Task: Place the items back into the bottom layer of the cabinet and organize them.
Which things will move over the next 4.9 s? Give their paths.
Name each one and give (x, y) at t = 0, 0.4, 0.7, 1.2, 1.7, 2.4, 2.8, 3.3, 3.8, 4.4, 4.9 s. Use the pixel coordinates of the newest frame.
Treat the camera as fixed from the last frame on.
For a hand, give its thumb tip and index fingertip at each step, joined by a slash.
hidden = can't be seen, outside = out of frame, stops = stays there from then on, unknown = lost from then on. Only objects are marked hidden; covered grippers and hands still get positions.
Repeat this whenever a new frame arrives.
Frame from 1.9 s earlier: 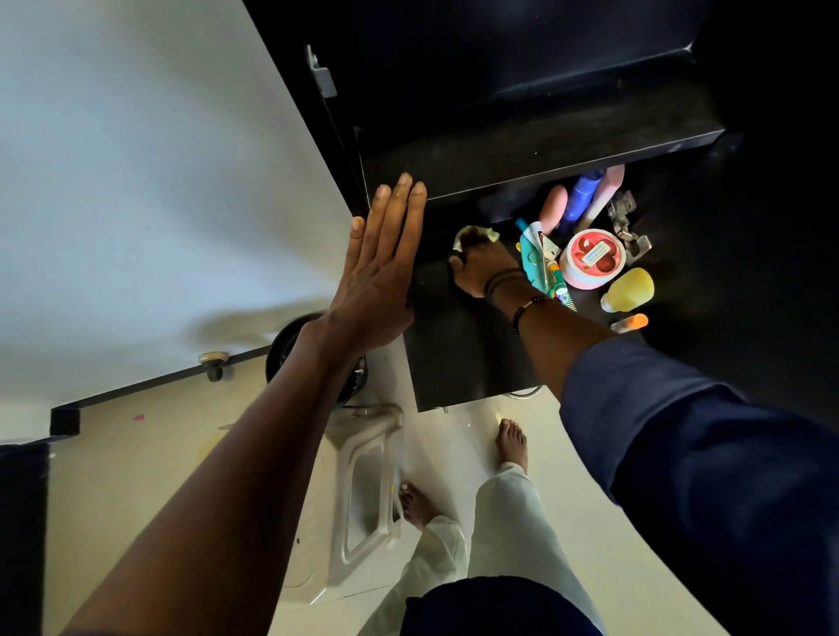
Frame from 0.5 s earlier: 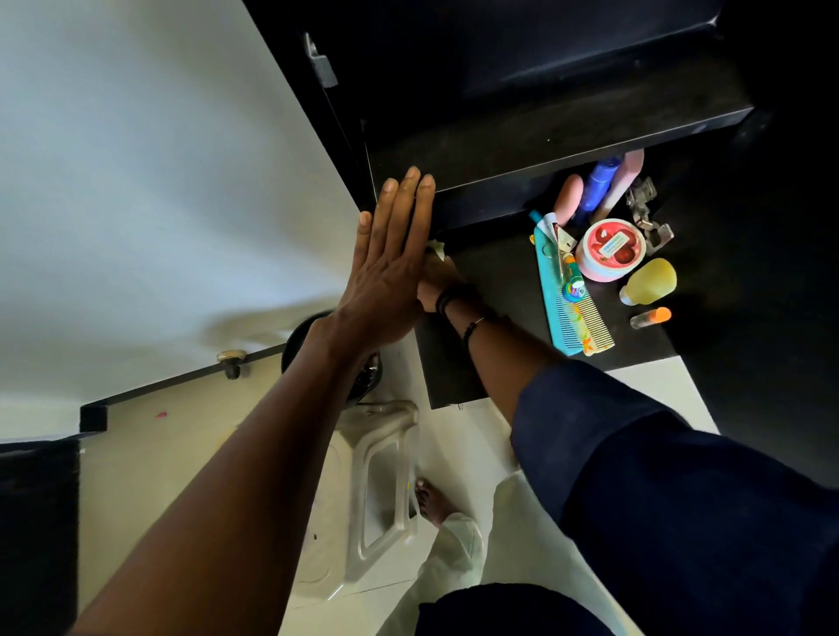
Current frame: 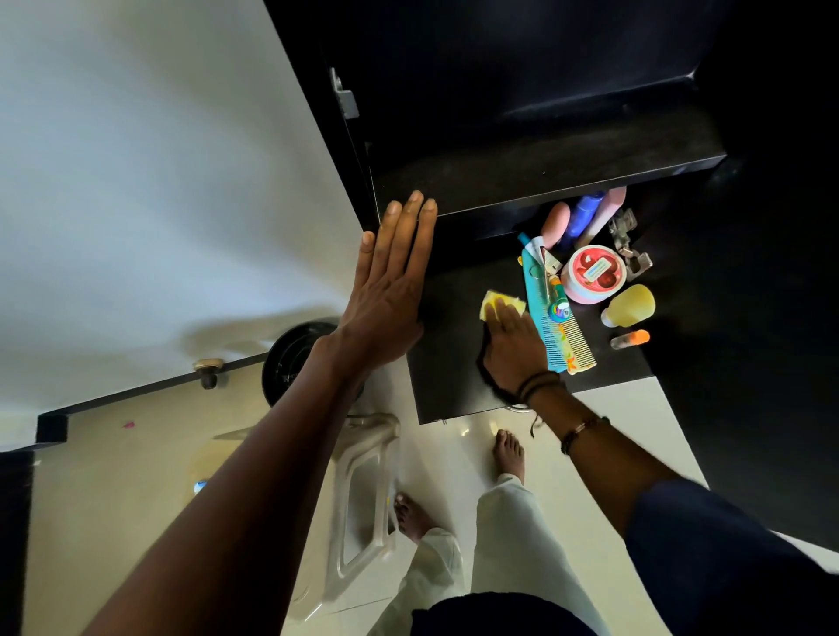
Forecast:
yellow wipe: (501, 306) (436, 272) (488, 258) (440, 376) (490, 259) (507, 311) (429, 389) (499, 263) (438, 344) (408, 373) (326, 356)
left hand: (402, 311)/(426, 206) (409, 307)/(427, 206) (406, 311)/(426, 205) (401, 310)/(427, 204) (406, 307)/(426, 205) (404, 306)/(428, 207) (402, 307)/(427, 206) (411, 306)/(425, 208) (401, 306)/(424, 209) (351, 439)/(332, 366) (280, 500)/(255, 438)
right hand: (488, 343)/(492, 318) (418, 310)/(412, 289) (483, 289)/(484, 254) (438, 430)/(432, 396) (476, 291)/(483, 257) (492, 337)/(502, 326) (423, 429)/(423, 403) (489, 283)/(500, 263) (432, 380)/(421, 361) (382, 386)/(382, 378) (315, 381)/(322, 364)

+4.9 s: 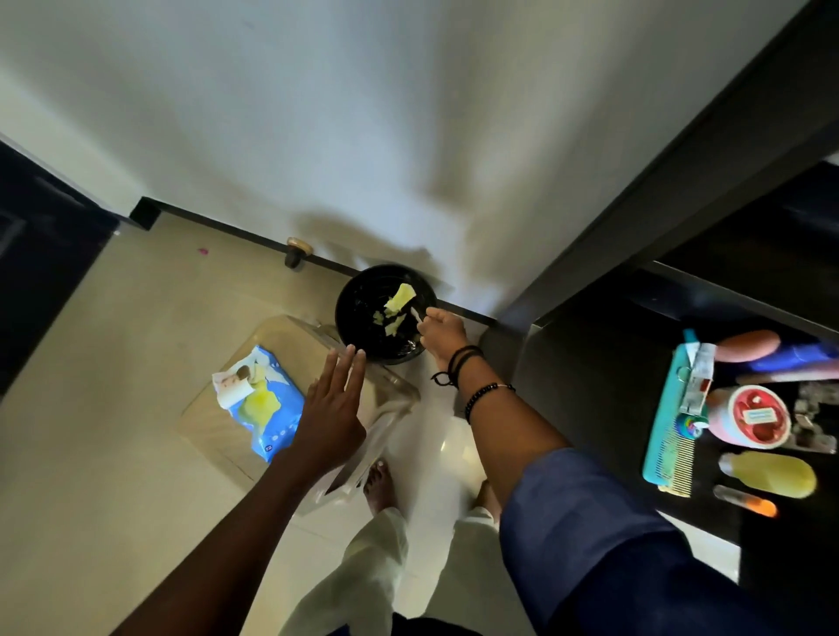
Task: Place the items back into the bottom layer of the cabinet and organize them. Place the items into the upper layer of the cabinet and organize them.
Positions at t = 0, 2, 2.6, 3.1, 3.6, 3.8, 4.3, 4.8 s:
blue lotion bottle: (791, 357) hidden outside outside hidden hidden hidden hidden
tall pale pink bottle: (793, 375) hidden hidden outside hidden hidden hidden hidden

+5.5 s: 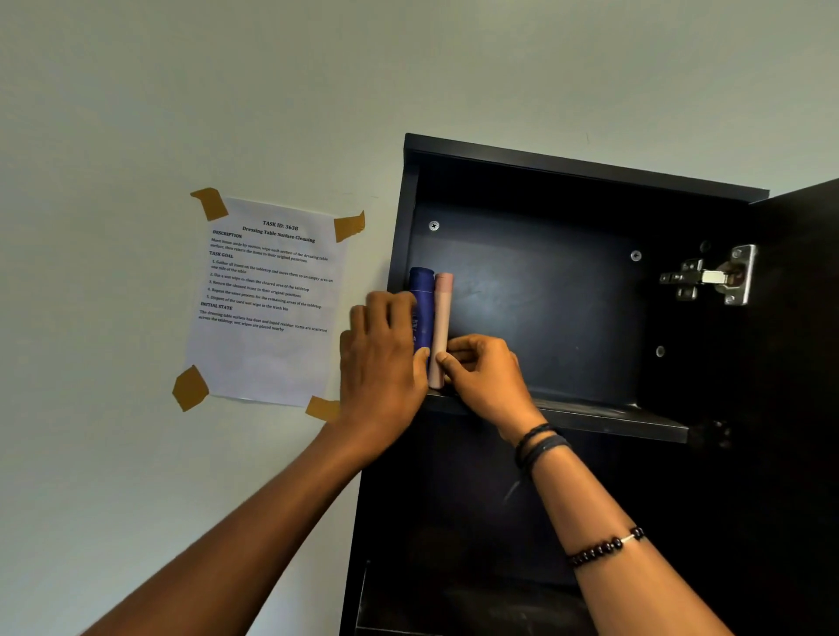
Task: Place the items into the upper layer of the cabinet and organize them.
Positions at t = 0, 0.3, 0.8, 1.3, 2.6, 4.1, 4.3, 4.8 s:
left hand: (421, 350)/(408, 301) (413, 354)/(375, 296) (408, 355)/(378, 314) (410, 359)/(377, 317) outside outside outside outside
right hand: (442, 353)/(444, 348) (434, 357)/(439, 347) (433, 359)/(437, 354) (435, 362)/(441, 349) outside outside outside outside

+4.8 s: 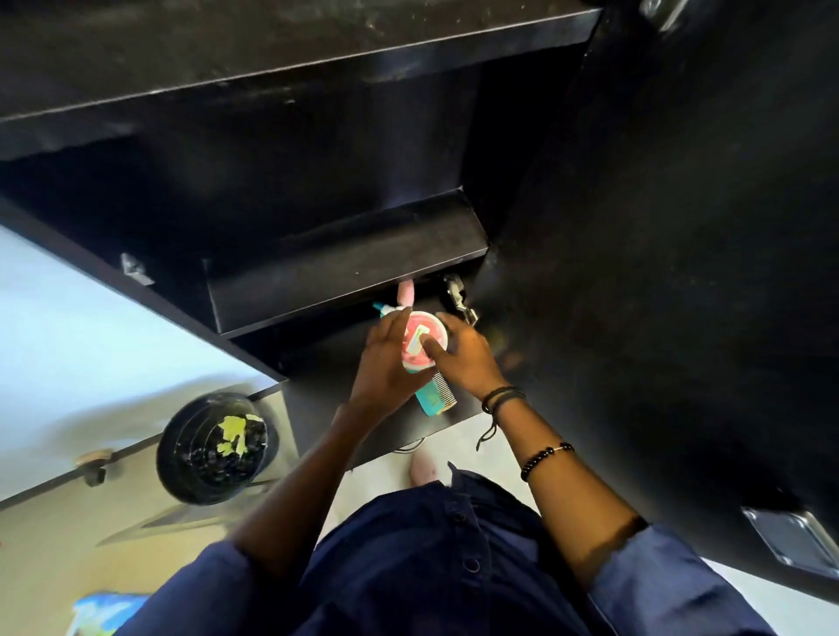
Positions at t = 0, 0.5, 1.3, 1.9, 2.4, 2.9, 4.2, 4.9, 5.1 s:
round jar with red lid: (422, 341) (341, 326) (228, 263) (229, 264) (218, 260) stops
small peach-pink bottle: (406, 292) (406, 292) (406, 292) (406, 292) (406, 292) (408, 293) (293, 263) (284, 233) (280, 232)
yellow tube with white cap: (467, 355) (467, 355) (467, 355) (467, 355) (467, 355) hidden (339, 257) (317, 230) (311, 230)
left hand: (438, 368)/(408, 315) (340, 369)/(296, 311) (215, 323)/(175, 310) (223, 321)/(167, 314) (371, 346)/(363, 324) (423, 322)/(422, 294) (291, 273)/(286, 267) (291, 237)/(251, 209) (281, 255)/(241, 195)
right hand: (424, 339)/(429, 320) (347, 325)/(349, 297) (217, 248)/(259, 247) (242, 257)/(273, 246) (420, 288)/(420, 306) (466, 350)/(458, 331) (344, 250)/(346, 218) (327, 252)/(325, 220) (327, 261)/(321, 224)

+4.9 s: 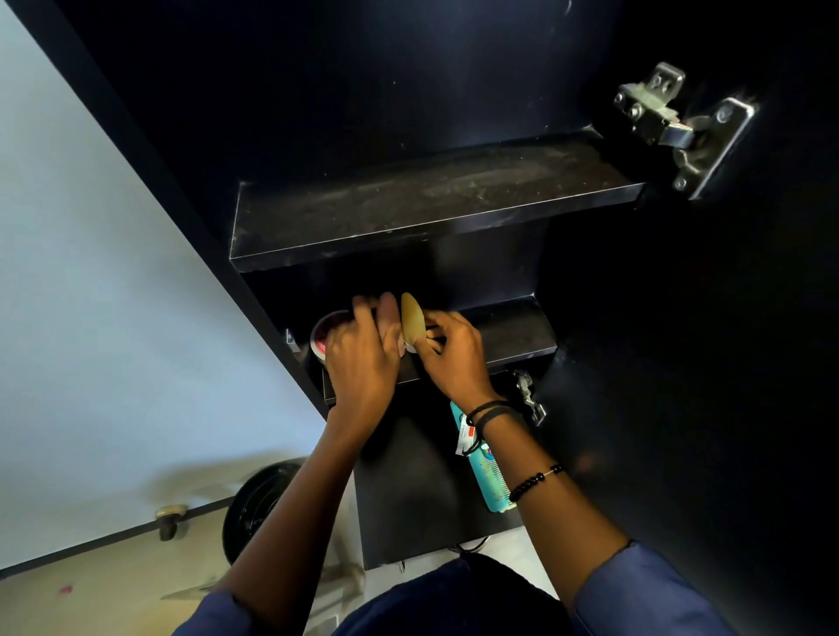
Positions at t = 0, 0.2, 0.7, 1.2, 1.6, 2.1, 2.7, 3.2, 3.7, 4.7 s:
stacked teal and yellow combs: (485, 466) (485, 466) (485, 466) (485, 466) (485, 466) (480, 449) (479, 449) (476, 436) (471, 447) (433, 437)
left hand: (397, 324)/(371, 303) (386, 338)/(365, 293) (383, 330)/(366, 294) (397, 343)/(368, 302) (449, 438)/(438, 415) (463, 490)/(442, 459) (465, 492)/(446, 470) (457, 500)/(445, 474) (418, 449)/(413, 445) (408, 444)/(409, 403)
right hand: (420, 339)/(421, 314) (419, 346)/(417, 316) (412, 338)/(411, 312) (422, 356)/(433, 324) (483, 434)/(494, 418) (482, 495)/(504, 473) (485, 486)/(504, 469) (494, 461)/(513, 457) (499, 459)/(506, 466) (457, 421)/(457, 399)

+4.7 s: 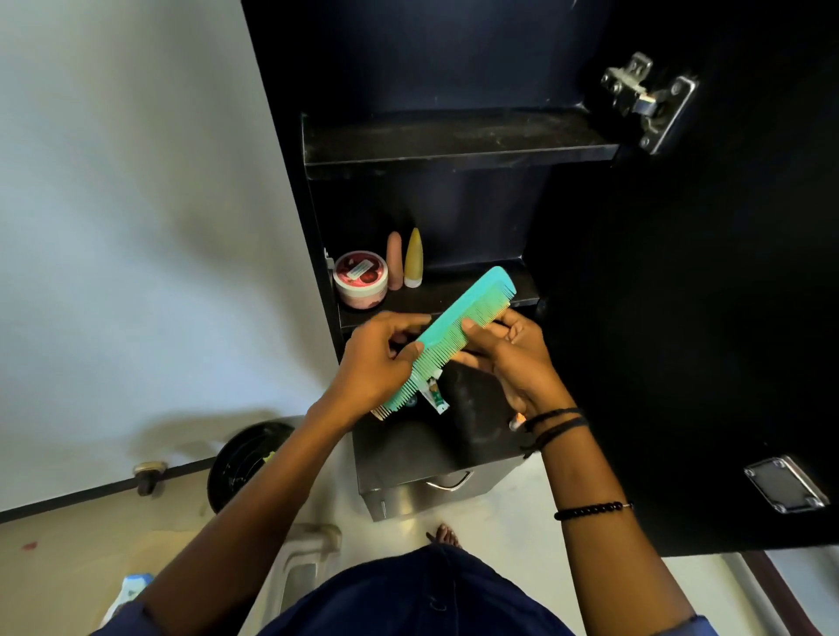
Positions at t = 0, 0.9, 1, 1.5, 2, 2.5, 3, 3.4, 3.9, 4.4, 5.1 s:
stacked teal and yellow combs: (443, 342) (487, 123) (480, 111) (470, 107) (480, 112) (495, 110) stops
left hand: (424, 342)/(425, 313) (414, 127)/(363, 104) (411, 112)/(369, 86) (412, 108)/(379, 101) (434, 113)/(394, 78) (446, 103)/(405, 66) (457, 177)/(456, 156) (436, 321)/(440, 308) (417, 402)/(411, 377) (429, 403)/(413, 381) (426, 397)/(417, 383)
right hand: (465, 326)/(464, 314) (527, 134)/(588, 106) (524, 123)/(566, 102) (516, 106)/(552, 109) (534, 110)/(547, 106) (546, 107)/(545, 103) (508, 166)/(503, 150) (457, 312)/(455, 302) (457, 402)/(459, 390) (433, 398)/(438, 388) (437, 391)/(440, 371)

